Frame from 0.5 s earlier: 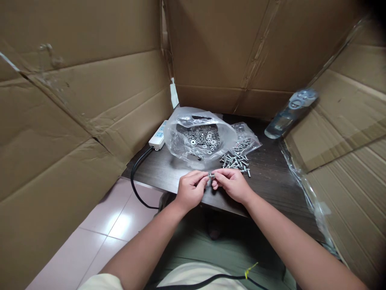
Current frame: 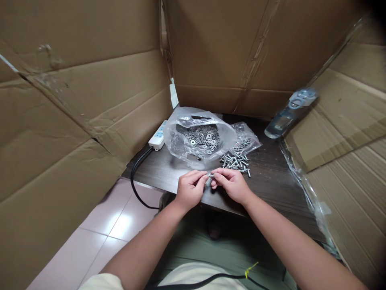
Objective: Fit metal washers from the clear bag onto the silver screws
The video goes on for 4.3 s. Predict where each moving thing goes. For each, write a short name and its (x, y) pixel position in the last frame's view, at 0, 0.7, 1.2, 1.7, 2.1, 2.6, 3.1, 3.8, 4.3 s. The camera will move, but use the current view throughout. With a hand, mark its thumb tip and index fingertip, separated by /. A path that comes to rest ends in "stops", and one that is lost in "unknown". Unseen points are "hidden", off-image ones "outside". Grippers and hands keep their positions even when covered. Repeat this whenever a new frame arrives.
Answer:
silver screw with washer: (210, 175) (212, 177) (212, 176) (214, 178) (220, 172) (249, 150) (245, 151) (246, 154) (246, 156)
left hand: (207, 177)/(211, 175) (210, 184)/(216, 178) (210, 179)/(213, 177) (212, 185)/(218, 182) (219, 174)/(220, 173) (249, 150)/(249, 149) (242, 153)/(249, 150) (241, 155)/(251, 151) (240, 156)/(252, 152)
right hand: (216, 175)/(211, 175) (215, 173)/(213, 180) (216, 171)/(213, 176) (215, 170)/(214, 180) (225, 168)/(220, 171) (255, 152)/(249, 149) (252, 154)/(247, 150) (250, 154)/(243, 155) (251, 151)/(245, 165)

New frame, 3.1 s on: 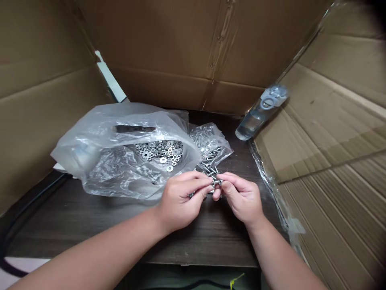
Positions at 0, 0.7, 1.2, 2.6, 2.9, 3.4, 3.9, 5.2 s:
right hand: (224, 184)/(217, 178) (222, 184)/(214, 184) (224, 178)/(216, 197) (227, 184)/(214, 185) (227, 181)/(213, 194) (225, 189)/(218, 181) (223, 186)/(219, 192) (217, 190)/(216, 191)

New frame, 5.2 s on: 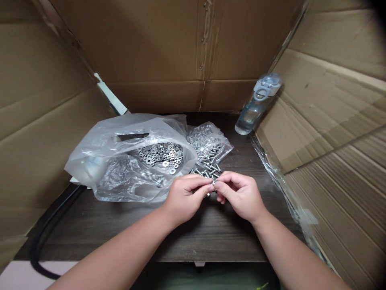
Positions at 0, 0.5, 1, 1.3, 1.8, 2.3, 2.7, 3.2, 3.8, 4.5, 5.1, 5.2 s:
right hand: (216, 187)/(216, 187) (218, 184)/(216, 187) (220, 178)/(217, 190) (217, 189)/(216, 186) (220, 185)/(217, 189) (224, 178)/(220, 190) (222, 177)/(219, 190) (223, 183)/(217, 182) (220, 182)/(215, 191) (221, 182)/(217, 181) (219, 186)/(215, 183) (218, 183)/(216, 189)

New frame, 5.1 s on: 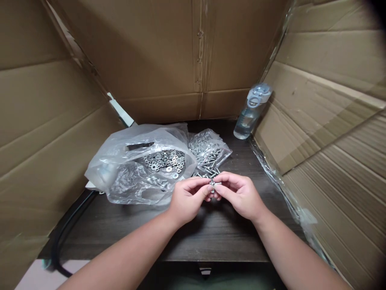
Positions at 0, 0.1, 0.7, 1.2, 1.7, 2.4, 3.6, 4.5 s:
left hand: (213, 188)/(215, 185) (214, 190)/(217, 186) (214, 191)/(219, 187) (213, 191)/(218, 186) (212, 194)/(221, 186) (211, 190)/(219, 185) (148, 197)/(150, 195) (194, 201)/(192, 195)
right hand: (216, 187)/(214, 184) (216, 184)/(214, 190) (217, 180)/(216, 194) (216, 184)/(216, 193) (215, 182)/(216, 194) (214, 180)/(213, 190) (217, 179)/(218, 191) (203, 199)/(199, 193)

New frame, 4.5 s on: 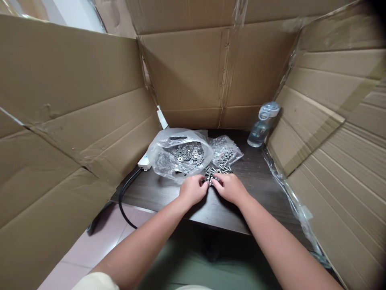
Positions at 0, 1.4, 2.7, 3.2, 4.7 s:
silver screw: (210, 182) (202, 179) (179, 171) stops
flat metal washer: hidden hidden (187, 163) (181, 173) (179, 172)
left hand: (208, 182)/(206, 180) (201, 180)/(202, 186) (178, 173)/(181, 171) (182, 174)/(185, 171) (177, 173)/(180, 173)
right hand: (215, 181)/(212, 177) (205, 182)/(200, 181) (188, 163)/(185, 160) (187, 176)/(180, 173) unknown

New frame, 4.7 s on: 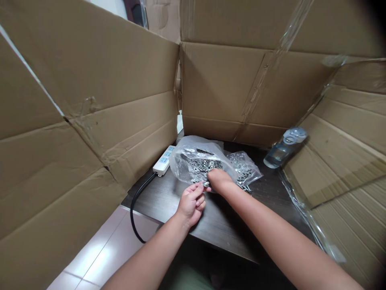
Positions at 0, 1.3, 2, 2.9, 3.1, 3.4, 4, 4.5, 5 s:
silver screw: (206, 184) (208, 186) (218, 190) (217, 194) stops
flat metal washer: (205, 184) (206, 188) (215, 190) (216, 194) stops
small metal washer: hidden (212, 173) (222, 191) (221, 194) stops
left hand: (204, 185)/(205, 186) (206, 187)/(206, 184) (215, 192)/(214, 188) (215, 195)/(217, 192) stops

